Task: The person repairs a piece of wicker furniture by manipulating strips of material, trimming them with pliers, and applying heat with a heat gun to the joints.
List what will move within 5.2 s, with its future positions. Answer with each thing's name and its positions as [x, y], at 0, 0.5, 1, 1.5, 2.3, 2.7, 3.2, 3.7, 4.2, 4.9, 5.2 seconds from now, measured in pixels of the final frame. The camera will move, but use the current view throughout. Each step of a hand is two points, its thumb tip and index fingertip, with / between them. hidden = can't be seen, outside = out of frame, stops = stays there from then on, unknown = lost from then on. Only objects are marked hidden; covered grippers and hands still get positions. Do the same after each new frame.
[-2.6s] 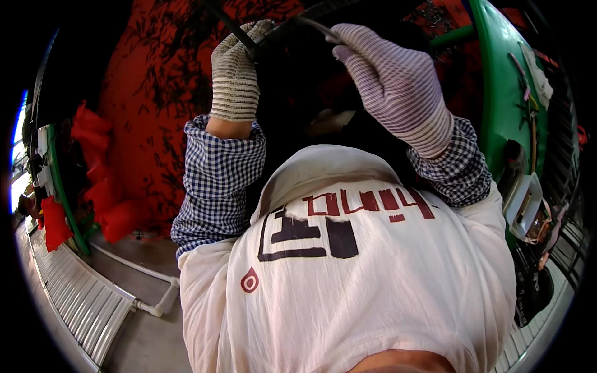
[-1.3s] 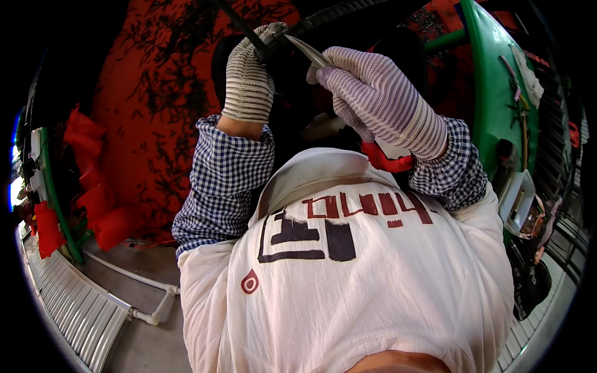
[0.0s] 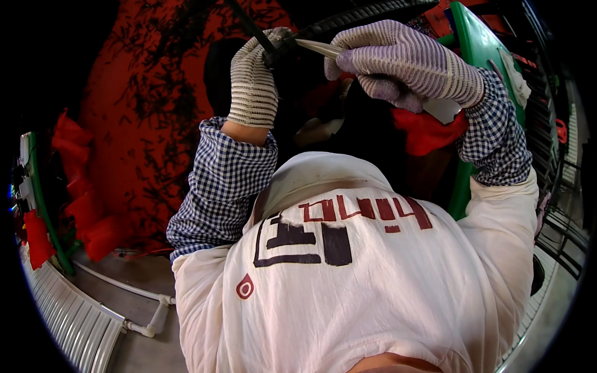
black wicker furniture piece: [322, 33] [310, 60] [324, 45] [312, 44] [305, 49] [304, 55] [314, 15] outside [320, 3] [325, 19] [332, 54]
metal scissors with red-wrapped handle: [359, 63] [365, 51] [431, 36] [472, 51] [492, 88] hidden hidden hidden [506, 144] stops
left hand: [266, 33]/[282, 25] [266, 41]/[283, 34] [251, 36]/[261, 26] [220, 46]/[236, 40] [252, 43]/[256, 32] [269, 63]/[265, 49] [244, 35]/[238, 22] outside outside/[227, 4] [187, 28]/[203, 39] [225, 131]/[230, 127]
right hand: [337, 59]/[337, 75] [330, 57]/[343, 71] outside [485, 28]/[477, 22] [494, 81]/[500, 80] [462, 23]/[466, 3] outside outside outside [436, 8]/outside [433, 107]/[443, 94]

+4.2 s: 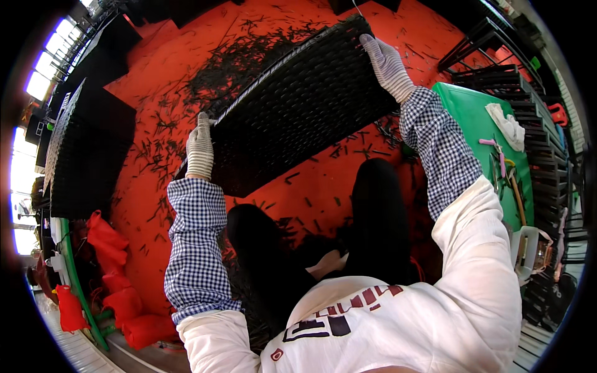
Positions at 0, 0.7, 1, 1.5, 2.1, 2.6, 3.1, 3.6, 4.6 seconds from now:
black wicker furniture piece: [294, 107] [298, 135] [308, 180] [325, 187] [332, 176] [351, 189] [337, 196] [329, 201] [308, 198]
left hand: [200, 110]/[214, 120] [181, 162]/[199, 165] [234, 264]/[239, 254] [347, 276]/[343, 266] [399, 288]/[410, 273] [395, 281]/[406, 267] [398, 282]/[395, 267] [402, 284]/[398, 267] [405, 278]/[401, 262]
right hand: [360, 39]/[356, 43] [395, 80]/[379, 72] [423, 184]/[428, 169] [416, 212]/[412, 204] [422, 236]/[421, 227] [436, 274]/[436, 264] [425, 276]/[420, 269] [425, 266]/[419, 263] [420, 270]/[414, 264]

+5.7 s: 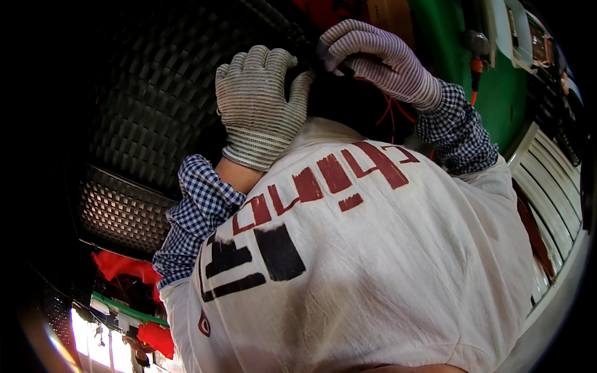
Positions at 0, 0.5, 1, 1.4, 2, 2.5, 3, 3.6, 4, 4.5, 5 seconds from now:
black wicker furniture piece: [117, 84] [113, 90] [117, 90] [117, 98] [113, 102] [109, 100] [108, 73] [112, 80] [86, 69] [84, 56] [67, 95]
left hand: [307, 75]/[288, 60] [309, 74]/[292, 55] [311, 75]/[289, 60] [310, 72]/[287, 55] [312, 71]/[290, 57] [309, 76]/[292, 59] [316, 71]/[303, 54] [304, 66]/[288, 51] [310, 80]/[302, 65] [296, 85]/[305, 81] [309, 83]/[318, 78]
right hand: [346, 70]/[326, 61] [325, 78]/[312, 71] [317, 55]/[292, 49] [309, 57]/[297, 55] [309, 49]/[298, 43] [308, 79]/[300, 68] [370, 46]/[360, 32] [318, 52]/[302, 38] [315, 74]/[307, 61] unknown

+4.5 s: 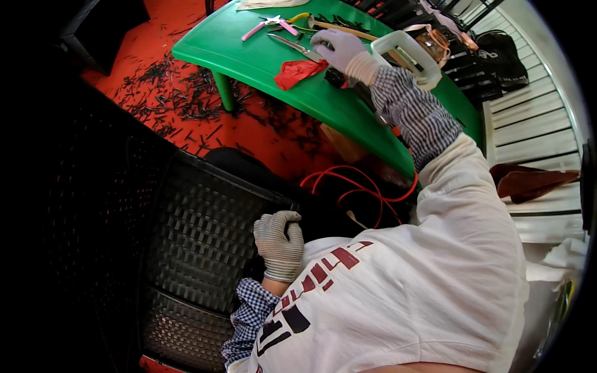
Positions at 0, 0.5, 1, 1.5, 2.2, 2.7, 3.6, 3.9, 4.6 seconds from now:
black wicker furniture piece: [149, 214] [136, 237] [90, 291] [88, 291] [77, 291] [123, 287] [151, 259] [152, 262] [156, 260]
pink-handled cutting pliers: [272, 22] [283, 15] [280, 125] [257, 195] [235, 200] [252, 137] [275, 179] [277, 181] [282, 186]
left hand: [291, 220]/[295, 215] [298, 216]/[301, 210] [264, 208]/[284, 200] [254, 202]/[257, 197] [233, 204]/[237, 201] [231, 214]/[241, 213] [250, 201]/[257, 212] [263, 204]/[266, 208] [271, 218]/[273, 217]
right hand: [315, 44]/[314, 39] [286, 13]/[294, 13] [311, 93]/[301, 84] [278, 163]/[269, 156] [254, 222]/[229, 159] [250, 152]/[234, 134] [278, 200]/[258, 181] [280, 204]/[259, 181] [285, 207]/[262, 181]

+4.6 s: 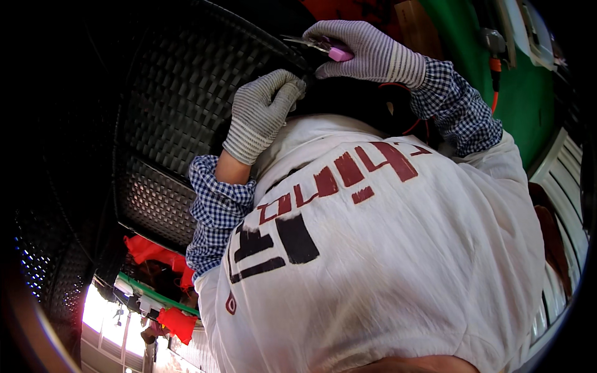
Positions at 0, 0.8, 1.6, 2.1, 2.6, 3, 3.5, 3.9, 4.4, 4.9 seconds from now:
black wicker furniture piece: [131, 117] [137, 113] [143, 131] [143, 130] [145, 127] [143, 128] [143, 132] [142, 133] [143, 136] [118, 125]
pink-handled cutting pliers: [326, 48] [334, 57] [315, 87] [309, 93] [306, 94] [315, 90] [320, 82] [306, 93] [312, 93] outside
left hand: [296, 83]/[299, 82] [297, 101]/[298, 95] [280, 125]/[281, 119] [283, 126]/[285, 119] [283, 128]/[286, 115] [282, 124]/[285, 115] [277, 120]/[278, 116] [276, 122]/[277, 115] [275, 123]/[278, 117] [213, 113]/[237, 112]
right hand: [320, 75]/[303, 34] [345, 66]/[311, 45] [323, 88]/[303, 76] [311, 91]/[294, 76] [312, 92]/[299, 76] [325, 93]/[314, 78] [331, 85]/[312, 67] [315, 90]/[298, 78] [327, 104]/[320, 92] outside

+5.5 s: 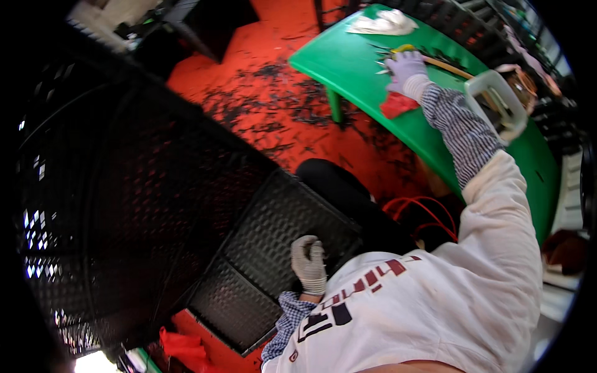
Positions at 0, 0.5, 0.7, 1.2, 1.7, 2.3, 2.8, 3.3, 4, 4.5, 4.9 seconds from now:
black wicker furniture piece: [182, 224] [141, 245] [149, 295] [155, 332] [161, 347] [160, 346] [147, 355] [156, 306] [245, 290] [241, 289] [247, 296]
left hand: [317, 241]/[312, 237] [312, 248]/[309, 246] [308, 264]/[303, 258] [270, 315]/[254, 312] [270, 320]/[255, 319] [272, 326]/[256, 326] unknown
right hand: [391, 86]/[391, 62] [188, 171]/[187, 158] [151, 216]/[162, 207] [130, 270]/[140, 253] [130, 292]/[138, 276] [133, 281]/[140, 269] [129, 282]/[136, 270] [125, 238]/[127, 228] unknown

